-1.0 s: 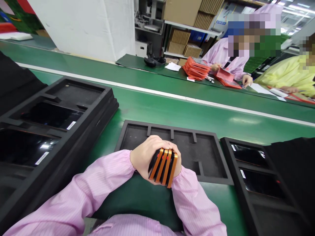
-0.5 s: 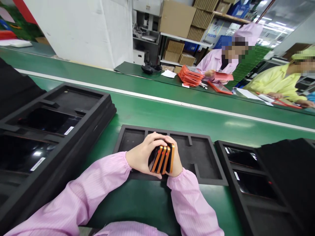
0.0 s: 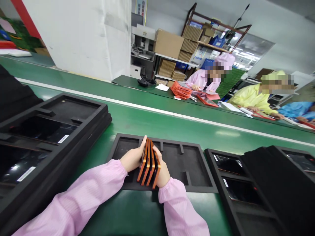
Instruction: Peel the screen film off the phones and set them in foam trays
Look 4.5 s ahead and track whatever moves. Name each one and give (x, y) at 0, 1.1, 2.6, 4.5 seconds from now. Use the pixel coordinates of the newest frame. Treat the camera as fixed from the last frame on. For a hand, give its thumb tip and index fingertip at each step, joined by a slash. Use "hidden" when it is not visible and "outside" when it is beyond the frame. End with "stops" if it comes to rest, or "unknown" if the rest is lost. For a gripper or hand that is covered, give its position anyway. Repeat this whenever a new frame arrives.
bunch of orange-edged phones: (149, 163) (147, 161) (147, 160) (156, 161)
left hand: (139, 158)/(147, 137) (146, 143)/(146, 137) (146, 136)/(150, 135) (122, 176)/(137, 183)
right hand: (146, 164)/(152, 145) (154, 146)/(150, 138) (157, 148)/(153, 139) (154, 162)/(155, 160)

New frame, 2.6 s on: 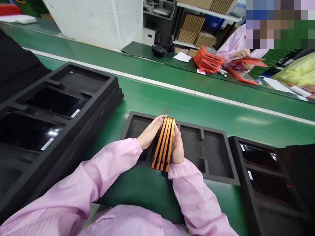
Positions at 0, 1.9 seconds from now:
bunch of orange-edged phones: (164, 144) (174, 146)
left hand: (165, 118)/(168, 116) (137, 157)/(153, 167)
right hand: (177, 132)/(172, 121) (172, 147)/(173, 145)

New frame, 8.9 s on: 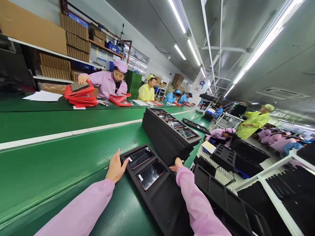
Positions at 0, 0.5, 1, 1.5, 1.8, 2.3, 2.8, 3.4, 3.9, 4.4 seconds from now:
black foam tray with two phones in end slots: (157, 185) (155, 190) (132, 204) (130, 209) (129, 207) (127, 204) (127, 205) (128, 202) (133, 213) (135, 202)
stack of black foam trays: hidden (168, 136) (168, 135) (154, 132) (151, 128) (152, 125) (153, 125) (156, 124) stops
left hand: (126, 159)/(119, 150) (120, 164)/(119, 156) (93, 179)/(97, 169) (94, 179)/(97, 169) (94, 179)/(95, 168) (92, 180)/(93, 169) (92, 180)/(94, 169) (93, 179)/(95, 168) (94, 176)/(96, 165) (100, 168)/(93, 161)

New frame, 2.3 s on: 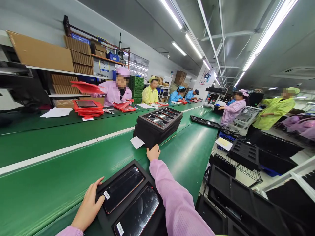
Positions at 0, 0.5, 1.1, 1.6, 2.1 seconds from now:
black foam tray with two phones in end slots: (140, 215) (140, 216) (141, 213) (147, 225) (148, 214)
left hand: (102, 191)/(103, 179) (102, 191)/(104, 179) (103, 190)/(105, 178) (104, 186)/(105, 175) (110, 177)/(103, 170)
right hand: (148, 148)/(154, 144) (149, 149)/(154, 144) (150, 147)/(155, 142) (159, 154)/(159, 153) outside

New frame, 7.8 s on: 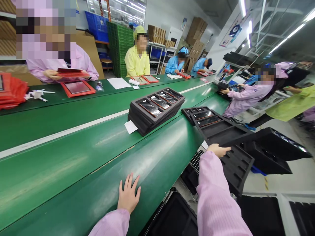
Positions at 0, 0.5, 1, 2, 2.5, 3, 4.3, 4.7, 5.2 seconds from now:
black foam tray with two phones in end slots: (217, 128) (233, 137) (232, 163) outside outside outside hidden hidden hidden
left hand: (138, 186)/(140, 175) (138, 187)/(139, 176) (139, 188)/(139, 177) outside outside outside unknown
right hand: (218, 147)/(229, 148) (241, 160)/(255, 160) (234, 189)/(235, 191) unknown

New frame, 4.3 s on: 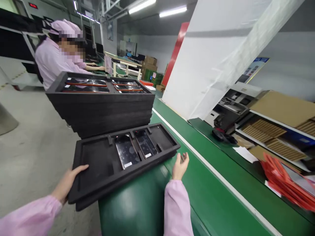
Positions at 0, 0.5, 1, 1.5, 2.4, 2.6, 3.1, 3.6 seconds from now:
black foam tray with two phones in middle slots: (128, 154) (129, 151) (118, 183) outside outside outside outside outside
clear screen film: (127, 152) (128, 150) (120, 181) outside outside outside outside (175, 223)
left hand: (90, 163)/(86, 159) (85, 165)/(87, 154) (54, 185)/(64, 151) (146, 209)/(155, 186) (176, 192)/(179, 191) (178, 197)/(178, 192) (175, 201)/(181, 193) (174, 214)/(189, 204)
right hand: (179, 154)/(185, 153) (177, 143)/(178, 145) (187, 199)/(193, 197) outside (186, 219)/(187, 214) (192, 228)/(190, 228) outside (172, 232)/(170, 225)

